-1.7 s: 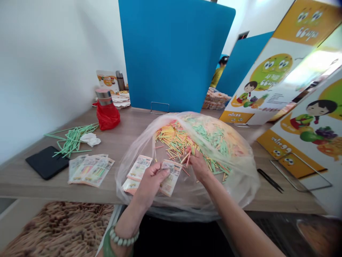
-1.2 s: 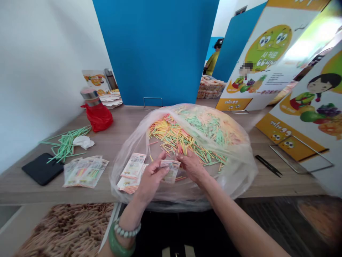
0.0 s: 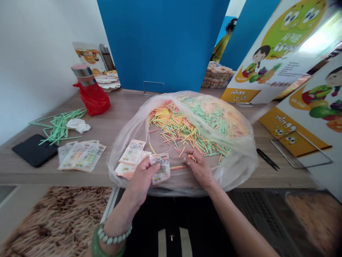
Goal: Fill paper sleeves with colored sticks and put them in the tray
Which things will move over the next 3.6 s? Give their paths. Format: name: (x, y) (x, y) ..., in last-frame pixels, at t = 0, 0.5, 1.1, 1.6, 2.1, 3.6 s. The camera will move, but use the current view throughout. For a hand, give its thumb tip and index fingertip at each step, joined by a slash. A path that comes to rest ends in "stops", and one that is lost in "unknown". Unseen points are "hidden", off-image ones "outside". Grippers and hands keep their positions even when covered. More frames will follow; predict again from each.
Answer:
printed paper sleeve: (160, 168) (170, 164) (171, 161) (169, 163) (164, 162) (82, 162)
bunch of colored sticks: (191, 158) (188, 160) (187, 146) (174, 153) hidden hidden
left hand: (164, 163)/(164, 159) (174, 159)/(175, 158) (176, 160)/(167, 169) (175, 163)/(170, 171) (165, 156)/(168, 158) (120, 151)/(124, 159)
right hand: (185, 158)/(183, 155) (188, 158)/(186, 160) (192, 134)/(189, 140) (172, 148)/(172, 155) (173, 156)/(169, 154) (130, 169)/(126, 166)

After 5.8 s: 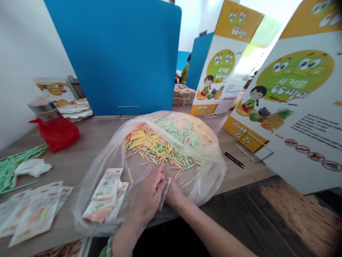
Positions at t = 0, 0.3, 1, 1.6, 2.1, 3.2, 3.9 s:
printed paper sleeve: (165, 193) (159, 185) (150, 196) (146, 191) (147, 190) (148, 202) (145, 200)
bunch of colored sticks: hidden hidden (167, 179) (156, 189) (157, 197) (151, 175) (148, 180)
left hand: (166, 179)/(170, 182) (158, 174)/(159, 175) (152, 183)/(151, 184) (147, 186)/(148, 180) (150, 188)/(148, 198) (151, 194)/(146, 202) (147, 189)/(146, 196)

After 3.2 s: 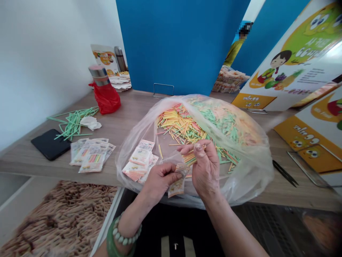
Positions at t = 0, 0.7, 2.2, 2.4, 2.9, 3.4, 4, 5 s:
printed paper sleeve: (177, 181) (176, 178) (101, 154) (98, 153) (100, 157) stops
stack of printed paper sleeves: (140, 161) (140, 161) (140, 161) (140, 161) (140, 161) (139, 165) (138, 165) (173, 157)
large clear plastic bag of sticks: (196, 148) (196, 148) (196, 148) (196, 148) (196, 148) (196, 148) (194, 157) (204, 154)
left hand: (184, 175)/(177, 180) (182, 170)/(178, 175) (104, 148)/(106, 149) (103, 145)/(101, 141) (140, 157)/(136, 154) (132, 178)/(130, 168) (134, 178)/(130, 170) (131, 139)/(134, 143)
right hand: (199, 146)/(196, 150) (192, 150)/(188, 159) (185, 173)/(179, 167) (187, 174)/(182, 173) (192, 170)/(188, 173) (148, 153)/(150, 154) (139, 164)/(138, 163) (179, 158)/(172, 155)

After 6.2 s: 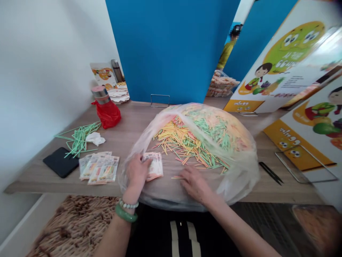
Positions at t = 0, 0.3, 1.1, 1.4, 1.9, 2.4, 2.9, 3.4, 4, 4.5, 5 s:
printed paper sleeve: hidden hidden (156, 168) (155, 167) (156, 167) (177, 168) (156, 158) (164, 173) (171, 172) (172, 172) (168, 169)
bunch of colored sticks: hidden hidden hidden hidden (175, 136) (175, 160) (176, 157) (173, 158) (187, 152) (192, 150) (185, 164)
left hand: (150, 158)/(144, 159) (141, 157)/(140, 159) (159, 171)/(162, 172) (158, 169)/(161, 171) (154, 160)/(157, 160) (174, 167)/(180, 167) (160, 155)/(160, 153) (166, 166)/(167, 165) (174, 167)/(174, 167) (172, 166)/(173, 171) (169, 166)/(172, 166)
right hand: (184, 178)/(181, 178) (184, 172)/(181, 173) (165, 141)/(165, 139) (166, 137)/(166, 137) (173, 141)/(172, 143) (171, 165)/(171, 166) (174, 159)/(174, 162) (171, 159)/(171, 164) (186, 152)/(185, 150) (188, 149)/(188, 151) (182, 163)/(180, 164)

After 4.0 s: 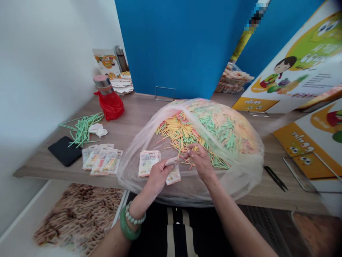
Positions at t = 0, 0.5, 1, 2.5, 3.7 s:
printed paper sleeve: (172, 171) (173, 170) (169, 167) (167, 173) (110, 159)
bunch of colored sticks: (190, 151) (196, 150) (186, 163) (173, 161) hidden
left hand: (176, 166)/(176, 166) (174, 164)/(174, 169) (171, 164)/(173, 164) (173, 165)/(175, 169) (109, 154)/(112, 155)
right hand: (189, 151)/(188, 149) (191, 149)/(191, 150) (184, 162)/(182, 162) (171, 162)/(168, 161) (152, 162)/(159, 160)

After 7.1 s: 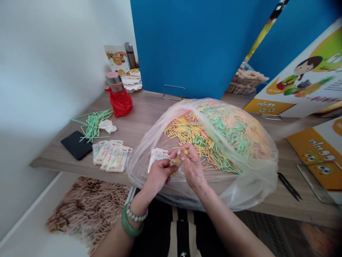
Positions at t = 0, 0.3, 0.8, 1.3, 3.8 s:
printed paper sleeve: (174, 168) (175, 174) (164, 164) (118, 154) (115, 159)
left hand: (180, 166)/(172, 171) (179, 166)/(179, 170) (170, 163)/(176, 159) (122, 148)/(119, 143) (180, 182)/(180, 183)
right hand: (181, 152)/(180, 154) (175, 161)/(175, 162) (173, 167)/(174, 172) (163, 160)/(169, 156) (198, 132)/(201, 130)

